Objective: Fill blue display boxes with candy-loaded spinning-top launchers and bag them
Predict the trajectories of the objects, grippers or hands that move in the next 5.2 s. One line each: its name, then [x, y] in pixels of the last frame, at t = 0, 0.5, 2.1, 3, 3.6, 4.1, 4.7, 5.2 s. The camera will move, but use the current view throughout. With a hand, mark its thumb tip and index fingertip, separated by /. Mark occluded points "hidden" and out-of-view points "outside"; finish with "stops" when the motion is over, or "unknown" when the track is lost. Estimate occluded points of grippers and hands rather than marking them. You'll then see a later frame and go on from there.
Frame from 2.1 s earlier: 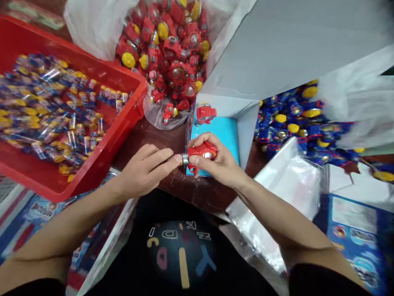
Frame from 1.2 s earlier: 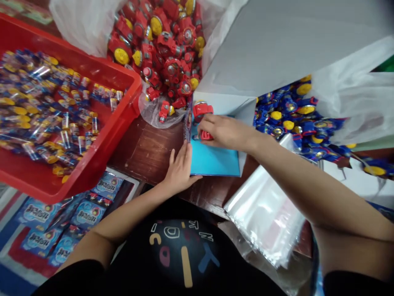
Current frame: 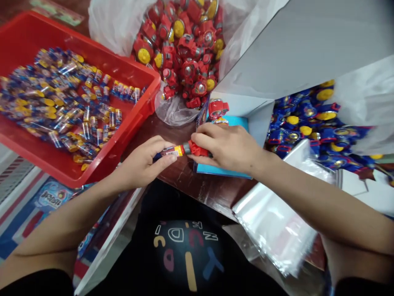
red spinning-top launcher: [198, 148] [223, 171] [221, 146] stops
red spinning-top launcher: hidden hidden hidden [191, 97] [232, 187] [291, 204] [220, 167] [225, 171]
candy tube with yellow cap: [171, 152] [199, 167] hidden hidden hidden hidden hidden hidden
candy tube with yellow cap: hidden hidden hidden [151, 137] [202, 177] [238, 186] hidden hidden
left hand: [176, 157]/[179, 153] [194, 169]/[204, 161] [139, 96]/[131, 98] [156, 142]/[158, 140] [201, 182]/[209, 174] [239, 171]/[245, 160] [233, 145]/[241, 138] [117, 120]/[111, 121]
right hand: [188, 154]/[194, 143] [213, 172]/[213, 170] [168, 83]/[170, 70] [183, 82]/[186, 87] [220, 178]/[215, 175] [285, 199]/[304, 174] [235, 173]/[219, 160] [258, 139]/[270, 124]

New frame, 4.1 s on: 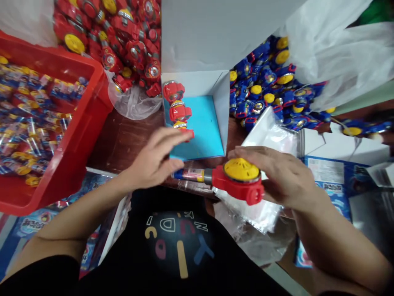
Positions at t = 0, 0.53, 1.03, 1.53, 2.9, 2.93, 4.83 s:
red spinning-top launcher: [239, 180] [185, 156] [191, 157] stops
blue spinning-top launcher: hidden hidden hidden [267, 104] [251, 126] [252, 125] [201, 92]
candy tube with yellow cap: hidden hidden hidden [76, 102] [187, 143] [191, 143] hidden
left hand: [187, 159]/[196, 145] [184, 132]/[195, 122] [65, 129]/[58, 133] [86, 109]/[89, 102] [203, 122]/[202, 129] [206, 120]/[203, 126] [203, 150]/[207, 139]
right hand: [236, 176]/[235, 150] [197, 159]/[182, 149] [223, 118]/[233, 101] [267, 113]/[253, 82] [238, 164]/[268, 117] [243, 154]/[277, 112] [245, 142]/[252, 104]

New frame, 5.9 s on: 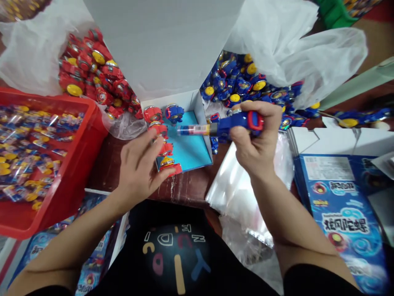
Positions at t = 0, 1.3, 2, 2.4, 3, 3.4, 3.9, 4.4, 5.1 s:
blue spinning-top launcher: [239, 124] [206, 125] [184, 131] [177, 126] stops
blue spinning-top launcher: hidden hidden hidden hidden [242, 135] [204, 165] [199, 150] [205, 159] [182, 145]
candy tube with yellow cap: [194, 130] [181, 136] hidden hidden hidden hidden hidden hidden hidden
candy tube with yellow cap: hidden hidden hidden hidden [51, 134] [157, 164] [157, 158] [164, 161] hidden
left hand: [179, 169]/[172, 141] [187, 140]/[180, 130] [117, 133]/[108, 114] unknown
right hand: [225, 132]/[228, 106] [202, 112]/[201, 106] [176, 140]/[173, 123] [197, 118]/[200, 101] [230, 148]/[238, 114] [191, 183]/[201, 151] [198, 176]/[207, 132] [216, 162]/[209, 136] [191, 143]/[187, 125]

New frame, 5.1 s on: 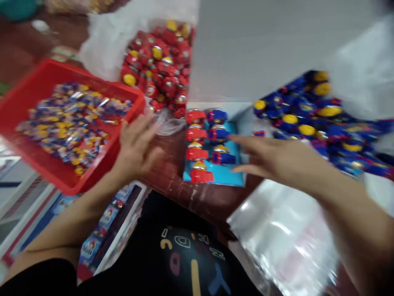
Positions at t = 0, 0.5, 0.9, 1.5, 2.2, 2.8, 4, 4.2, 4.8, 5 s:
blue spinning-top launcher: hidden [263, 133] [287, 175] [268, 171] [257, 190] [336, 216] [224, 178] stops
blue spinning-top launcher: hidden hidden hidden hidden hidden hidden hidden [270, 144] [265, 153] [269, 162]
candy tube with yellow cap: hidden hidden [208, 174] [226, 184] [214, 185] [239, 193] hidden hidden hidden hidden
candy tube with yellow cap: hidden hidden hidden hidden hidden hidden hidden hidden [197, 148] [208, 154]
right hand: [236, 156]/[233, 136] [251, 138]/[261, 127] [248, 197]/[335, 160] [241, 175]/[269, 147] [267, 195]/[248, 178] [292, 219]/[373, 186] unknown

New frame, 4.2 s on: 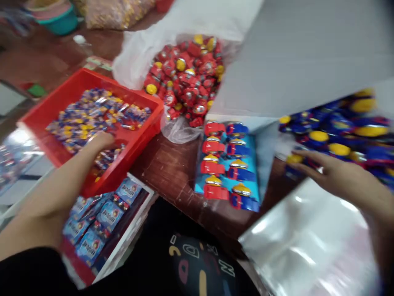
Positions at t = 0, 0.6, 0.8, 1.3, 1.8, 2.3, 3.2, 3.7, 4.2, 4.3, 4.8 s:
blue spinning-top launcher: [297, 164] [297, 178] [300, 188] [294, 200] [285, 179] [319, 171] [259, 133] stops
blue spinning-top launcher: hidden hidden hidden hidden hidden hidden [337, 135] [328, 141] [383, 151] [367, 172] [344, 220]
candy tube with yellow cap: hidden [221, 164] [232, 172] [237, 180] [235, 172] [278, 169] hidden hidden hidden hidden hidden
candy tube with yellow cap: hidden hidden hidden hidden hidden hidden hidden hidden [163, 144] [202, 159] [245, 163]
left hand: [129, 142]/[115, 144] [239, 174]/[239, 155] [248, 184]/[248, 170] [255, 197]/[245, 182] [242, 184]/[253, 167] [252, 184]/[289, 158] unknown
right hand: [302, 164]/[301, 150] [306, 186]/[296, 170] [311, 198]/[301, 179] [288, 213]/[300, 199] [298, 237]/[344, 174] [358, 194]/[358, 147] [307, 135]/[322, 119] [290, 144]/[315, 127] [386, 156]/[383, 125] [383, 183]/[371, 148] [300, 234]/[325, 207]

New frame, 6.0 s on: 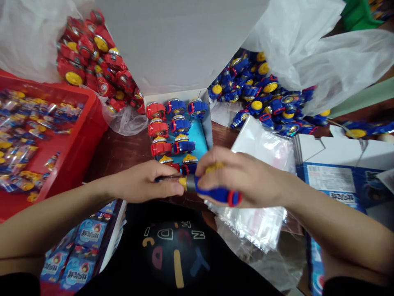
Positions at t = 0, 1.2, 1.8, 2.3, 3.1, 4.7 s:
blue spinning-top launcher: [217, 186] hidden hidden hidden [198, 128] hidden
red spinning-top launcher: hidden hidden hidden [101, 147] [214, 156] hidden
candy tube with yellow cap: hidden hidden [64, 133] [77, 160] [173, 158] hidden
left hand: [187, 189]/[175, 195] [40, 127]/[37, 118] [67, 134]/[69, 132] [88, 163]/[105, 154] [161, 170]/[160, 146] [50, 155]/[45, 149]

